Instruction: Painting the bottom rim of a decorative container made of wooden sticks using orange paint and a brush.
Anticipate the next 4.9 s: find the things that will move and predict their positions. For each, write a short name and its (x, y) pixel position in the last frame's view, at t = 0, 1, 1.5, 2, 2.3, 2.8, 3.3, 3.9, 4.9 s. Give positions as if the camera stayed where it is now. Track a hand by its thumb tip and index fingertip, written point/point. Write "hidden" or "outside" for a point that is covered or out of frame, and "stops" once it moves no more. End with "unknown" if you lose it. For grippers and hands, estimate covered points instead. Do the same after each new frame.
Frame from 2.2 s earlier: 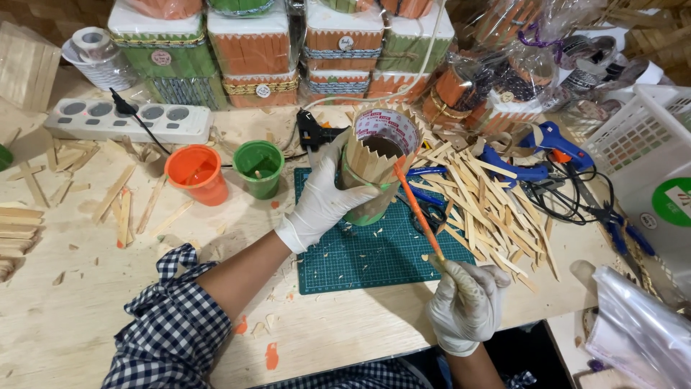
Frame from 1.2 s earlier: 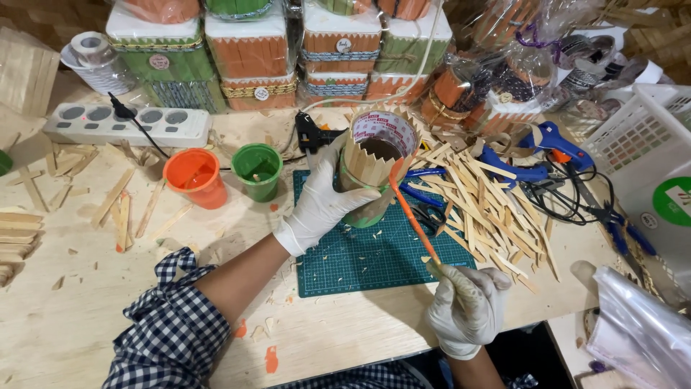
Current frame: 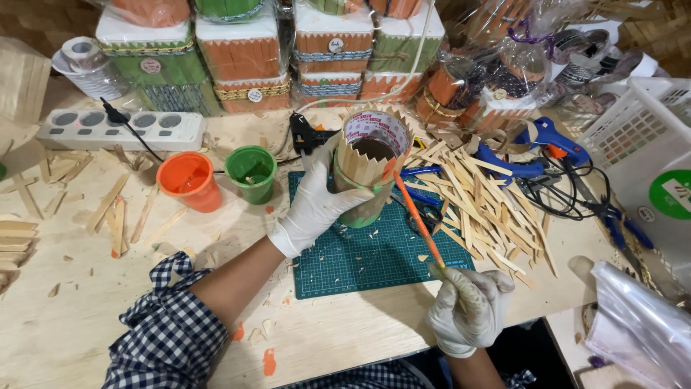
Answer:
orange-stained paintbrush: (423, 230) (420, 233) (425, 230) (420, 232) (420, 232) (457, 219) (454, 212) (418, 222) (413, 219)
right hand: (454, 278)/(452, 268) (453, 278)/(446, 269) (454, 277)/(454, 269) (452, 276)/(445, 270) (453, 279)/(449, 273) (469, 265)/(489, 257) (468, 253)/(481, 247) (448, 248)/(447, 251) (447, 248)/(439, 248)

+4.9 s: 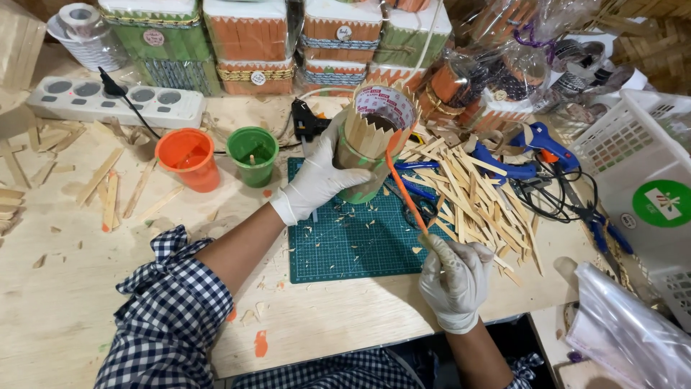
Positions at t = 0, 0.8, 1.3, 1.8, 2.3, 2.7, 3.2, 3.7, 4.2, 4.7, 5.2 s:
orange-stained paintbrush: (412, 207) (411, 209) (414, 211) (415, 213) (417, 207) (420, 211) (416, 208) (415, 210) (448, 209) (484, 213) (460, 215)
right hand: (443, 238)/(437, 236) (434, 240)/(436, 238) (440, 242)/(442, 239) (448, 246)/(439, 240) (433, 235)/(440, 235) (443, 252)/(440, 240) (442, 247)/(436, 237) (439, 246)/(433, 237) (473, 248)/(483, 235) (524, 235)/(527, 225) (502, 239)/(486, 227)

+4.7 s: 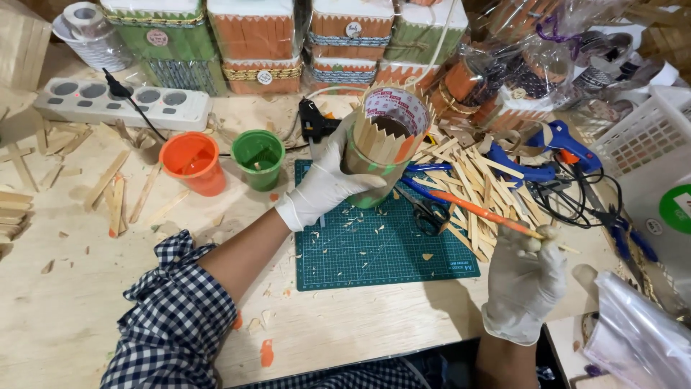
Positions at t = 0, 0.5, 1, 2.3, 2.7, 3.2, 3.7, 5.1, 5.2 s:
orange-stained paintbrush: (502, 220) (476, 223) (473, 224) (469, 216) stops
left hand: (383, 178)/(361, 109) (388, 187)/(372, 117) (389, 187)/(372, 116) (388, 184)/(368, 115) (389, 185)/(370, 113) (389, 185)/(371, 116) (388, 186)/(373, 117) (389, 185)/(369, 114) (387, 185)/(367, 115)
right hand: (546, 246)/(549, 235) (523, 250)/(505, 236) (513, 252)/(496, 239) (505, 241)/(492, 231) (501, 244)/(486, 233) stops

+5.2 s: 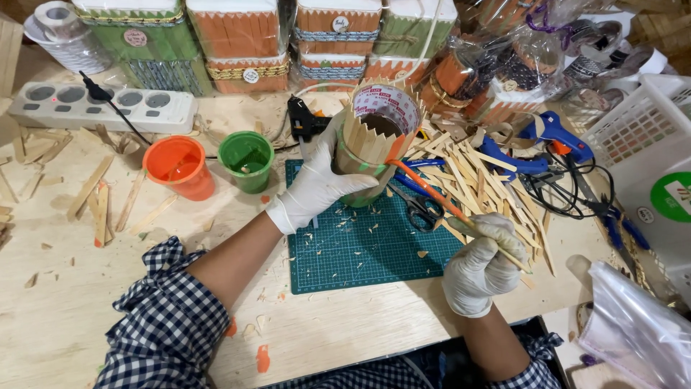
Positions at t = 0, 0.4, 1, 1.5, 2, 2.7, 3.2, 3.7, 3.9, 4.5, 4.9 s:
orange-stained paintbrush: (461, 216) (463, 220) (463, 221) (461, 219) (460, 219) (460, 220) (463, 220) (520, 216) (531, 208) (466, 226) (450, 215)
left hand: (378, 185)/(356, 113) (377, 185)/(357, 113) (377, 185)/(355, 112) (380, 185)/(355, 112) (381, 185)/(356, 111) (380, 185)/(355, 111) (379, 183)/(356, 110) (380, 186)/(350, 115) (388, 188)/(345, 124) (385, 184)/(328, 108) (385, 175)/(333, 106)
right hand: (490, 242)/(474, 228) (493, 246)/(476, 230) (491, 249)/(476, 235) (495, 248)/(479, 233) (487, 246)/(470, 233) (491, 249)/(473, 233) (491, 251)/(473, 233) (562, 260)/(548, 241) (561, 244)/(557, 244) (477, 283)/(468, 255) (462, 245)/(455, 220)

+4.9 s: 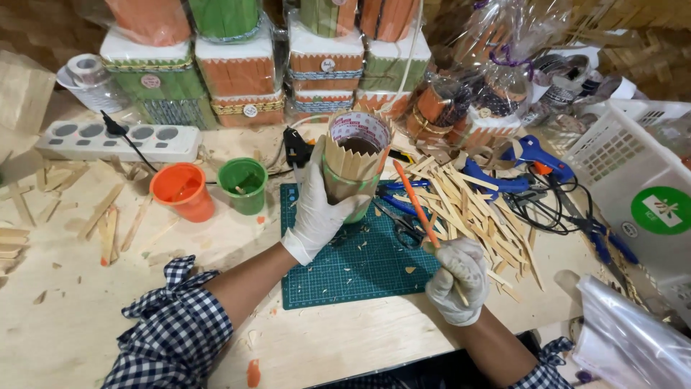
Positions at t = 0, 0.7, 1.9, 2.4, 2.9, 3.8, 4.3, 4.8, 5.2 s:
cylindrical wooden stick container: (352, 164) (351, 165) (353, 165) (352, 165) (349, 164) (361, 152) stops
orange-stained paintbrush: (429, 230) (419, 236) (415, 234) (415, 238) (444, 237) (186, 169) (184, 151) (191, 154) (194, 160)
left hand: (369, 195)/(320, 136) (371, 203)/(320, 142) (372, 203)/(324, 143) (372, 203)/(324, 143) (367, 203)/(321, 141) (341, 191)/(314, 156) (357, 207)/(339, 183) (207, 235)/(151, 213) (228, 208)/(186, 172)
right hand: (441, 257)/(434, 235) (433, 270)/(427, 253) (432, 268)/(423, 248) (434, 273)/(423, 253) (489, 272)/(474, 251) (174, 154)/(182, 149) (176, 130)/(187, 136) (183, 136)/(194, 151) (190, 141)/(200, 154)

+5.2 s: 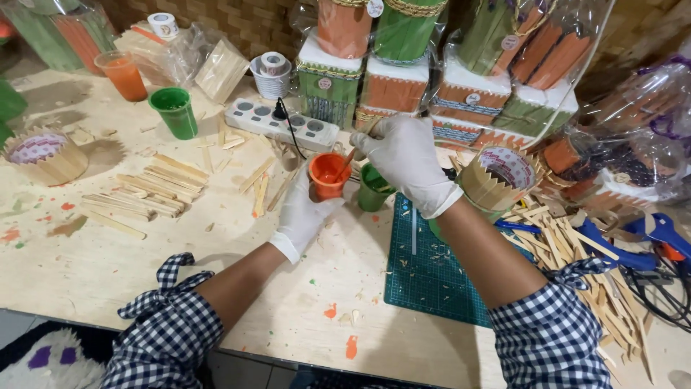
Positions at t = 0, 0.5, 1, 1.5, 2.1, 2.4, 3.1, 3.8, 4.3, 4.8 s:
orange-stained paintbrush: (353, 153) (380, 154) (470, 238) (580, 290) (603, 296) (606, 314) (580, 293) (561, 279) (575, 300) (622, 301)
small orange paint cup: (328, 175) (335, 196) (393, 260) (471, 267) (511, 267) (507, 247) (513, 262) (513, 264) (513, 271) (511, 273)
left hand: (352, 199)/(327, 161) (353, 216)/(334, 182) (404, 287)/(394, 244) (479, 290)/(471, 251) (515, 292)/(506, 251) (512, 270)/(502, 231) (508, 293)/(507, 245) (510, 292)/(506, 249) (502, 312)/(491, 244) (507, 313)/(502, 244)
right hand: (356, 138)/(358, 150) (380, 140)/(380, 147) (484, 227)/(468, 241) (613, 294)/(577, 288) (651, 311)/(607, 300) (636, 316)/(603, 307) (610, 300)/(612, 290) (571, 284)/(602, 271) (613, 321)/(656, 286) (686, 311)/(652, 303)

